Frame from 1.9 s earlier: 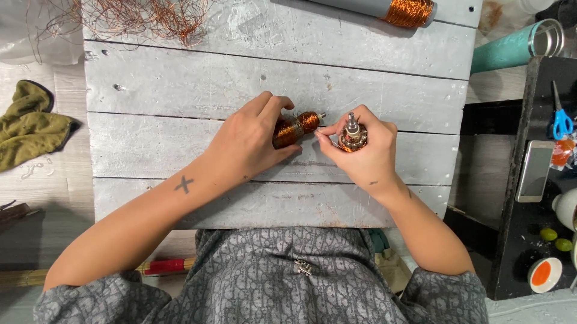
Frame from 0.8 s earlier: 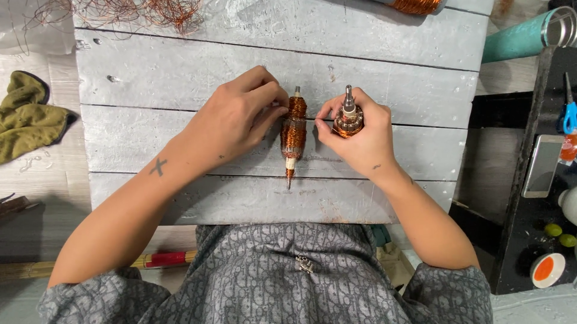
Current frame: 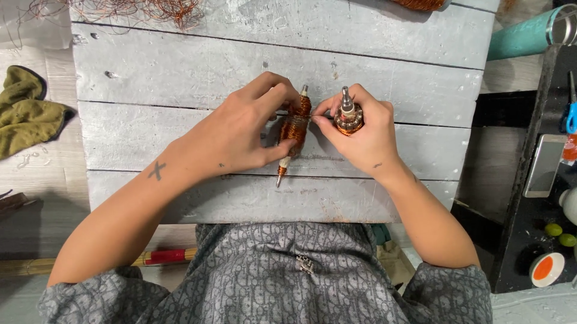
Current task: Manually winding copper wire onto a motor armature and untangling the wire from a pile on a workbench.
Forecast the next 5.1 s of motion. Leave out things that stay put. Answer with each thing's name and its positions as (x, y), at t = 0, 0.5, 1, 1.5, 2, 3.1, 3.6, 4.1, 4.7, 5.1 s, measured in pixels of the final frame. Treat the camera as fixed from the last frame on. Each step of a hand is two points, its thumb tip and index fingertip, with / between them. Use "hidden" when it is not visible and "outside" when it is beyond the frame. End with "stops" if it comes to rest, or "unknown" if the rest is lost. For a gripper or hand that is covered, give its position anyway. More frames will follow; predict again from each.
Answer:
dark steel armature with little copper wire: (348, 119) (342, 132) (346, 127) (344, 132) (338, 142) (333, 142) (332, 138) (342, 131) (341, 140) (346, 136)
left hand: (290, 140)/(297, 111) (279, 137)/(297, 111) (289, 144)/(292, 116) (276, 148)/(285, 117) (274, 145)/(289, 117) (283, 114)/(293, 113) (298, 145)/(289, 115) (295, 143)/(297, 114) (290, 140)/(297, 121) (292, 143)/(297, 123)
right hand: (315, 118)/(338, 113) (316, 126)/(330, 126) (319, 119)/(330, 118) (317, 123)/(327, 122) (317, 133)/(327, 136) (311, 133)/(322, 131) (314, 130)/(323, 127) (316, 123)/(332, 125) (311, 129)/(328, 134) (312, 133)/(331, 132)

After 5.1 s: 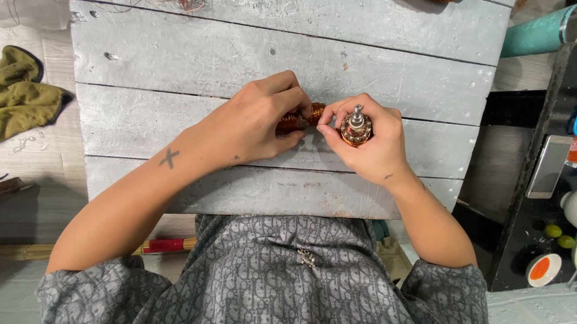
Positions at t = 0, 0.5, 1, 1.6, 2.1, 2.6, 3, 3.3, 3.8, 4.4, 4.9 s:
armature thickly wound with copper wire: (291, 121) (295, 121) (297, 124) (300, 124) (303, 121) (301, 120) stops
dark steel armature with little copper wire: (356, 129) (358, 123) (364, 113) (366, 109) (370, 114) (371, 120) (368, 132) (369, 140) (374, 133) (366, 124) (358, 125)
left hand: (299, 134)/(305, 114) (302, 134)/(302, 111) (301, 137)/(302, 116) (296, 136)/(302, 122) (303, 135)/(319, 106) (306, 132)/(318, 100) (305, 133)/(320, 100) (307, 131)/(312, 97) (307, 133)/(304, 102) (306, 132)/(310, 99) (308, 134)/(306, 103)
right hand: (321, 125)/(341, 124) (323, 125)/(342, 122) (325, 129)/(344, 119) (329, 130)/(349, 116) (333, 126)/(353, 118) (338, 125)/(353, 123) (335, 144)/(354, 135) (337, 155)/(352, 145) (339, 144)/(357, 137) (333, 128)/(350, 124) (327, 124)/(346, 126)

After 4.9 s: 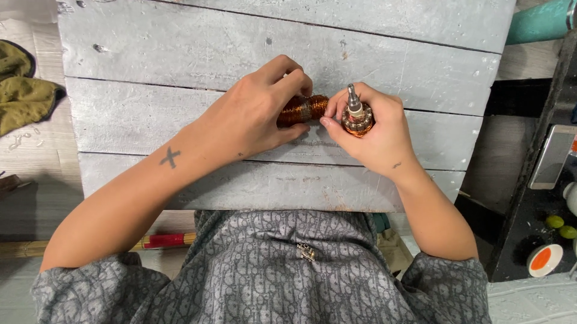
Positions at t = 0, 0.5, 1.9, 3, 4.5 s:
dark steel armature with little copper wire: (357, 118) (351, 120) (373, 85) (368, 81) (237, 57)
left hand: (305, 128)/(302, 96) (310, 110)/(309, 97) (286, 89)/(302, 83) (302, 86)/(320, 51) (189, 7)/(217, 9)
right hand: (324, 117)/(344, 118) (320, 117)/(339, 118) (372, 93)/(363, 70) (361, 90)/(362, 67) (299, 91)/(294, 49)

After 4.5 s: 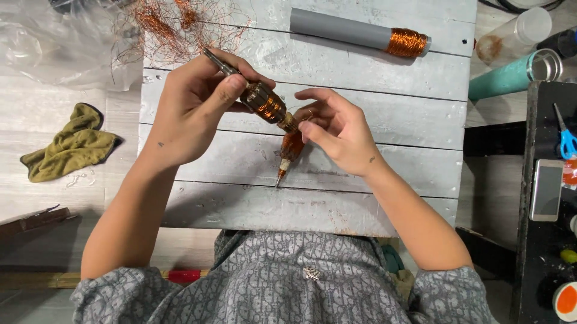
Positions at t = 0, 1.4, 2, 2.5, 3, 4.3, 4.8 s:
dark steel armature with little copper wire: (261, 100) hidden (171, 120) (244, 107) (255, 112) (271, 208) (271, 208)
thin copper wire strand: (302, 115) (343, 114) (390, 167) (368, 161) (369, 160) hidden (375, 156)
left hand: (240, 76)/(252, 77) outside (181, 75)/(193, 91) (242, 113)/(239, 107) (259, 122)/(258, 88) (350, 187)/(369, 160) (380, 155)/(359, 173)
right hand: (301, 125)/(297, 100) (315, 88)/outside (451, 108)/(442, 99) (455, 187)/(442, 168) (432, 185)/(433, 179) outside (378, 145)/(386, 148)

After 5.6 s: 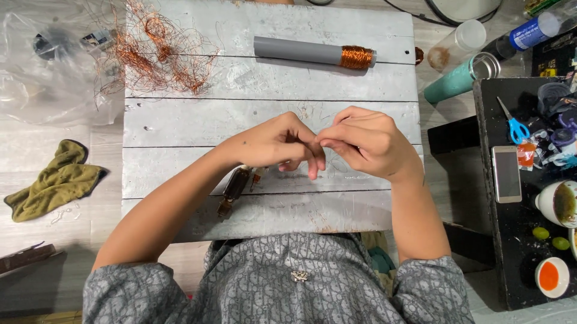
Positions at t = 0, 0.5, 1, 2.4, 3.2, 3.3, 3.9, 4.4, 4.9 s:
thin copper wire strand: (316, 145) (326, 147) (308, 150) (296, 161) (297, 155) (289, 153) (285, 133) (294, 160) (290, 173)
left hand: (307, 154)/(326, 170) (328, 175)/(346, 189) (293, 147)/(303, 164) (288, 154)/(290, 177) (284, 158)/(276, 192) (277, 148)/(300, 175) (287, 133)/(290, 156) (288, 156)/(276, 191) (282, 180)/(275, 216)
right hand: (323, 138)/(317, 142) (334, 120)/(327, 124) (320, 145)/(313, 157) (307, 155)/(299, 162) (311, 140)/(303, 151) (306, 146)/(303, 156) (297, 164)/(294, 173) (310, 149)/(299, 161) (309, 153)/(302, 164)

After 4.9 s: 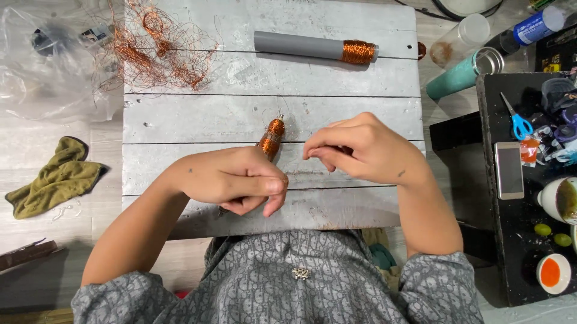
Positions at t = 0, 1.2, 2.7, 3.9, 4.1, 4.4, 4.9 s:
thin copper wire strand: (290, 171) (287, 173) (268, 159) (266, 198) (262, 119) (270, 155) (266, 157)
left hand: (282, 179)/(276, 215) (273, 219)/(253, 250) (248, 155)/(247, 168) (253, 199)/(275, 224) (261, 153)/(291, 141) (241, 178)/(304, 159) (256, 203)/(299, 170)
right hand: (310, 151)/(302, 162) (316, 103)/(309, 128) (298, 160)/(289, 161) (288, 143)/(279, 142) (286, 166)/(278, 165) (285, 147)/(274, 152) (276, 150)/(266, 160)

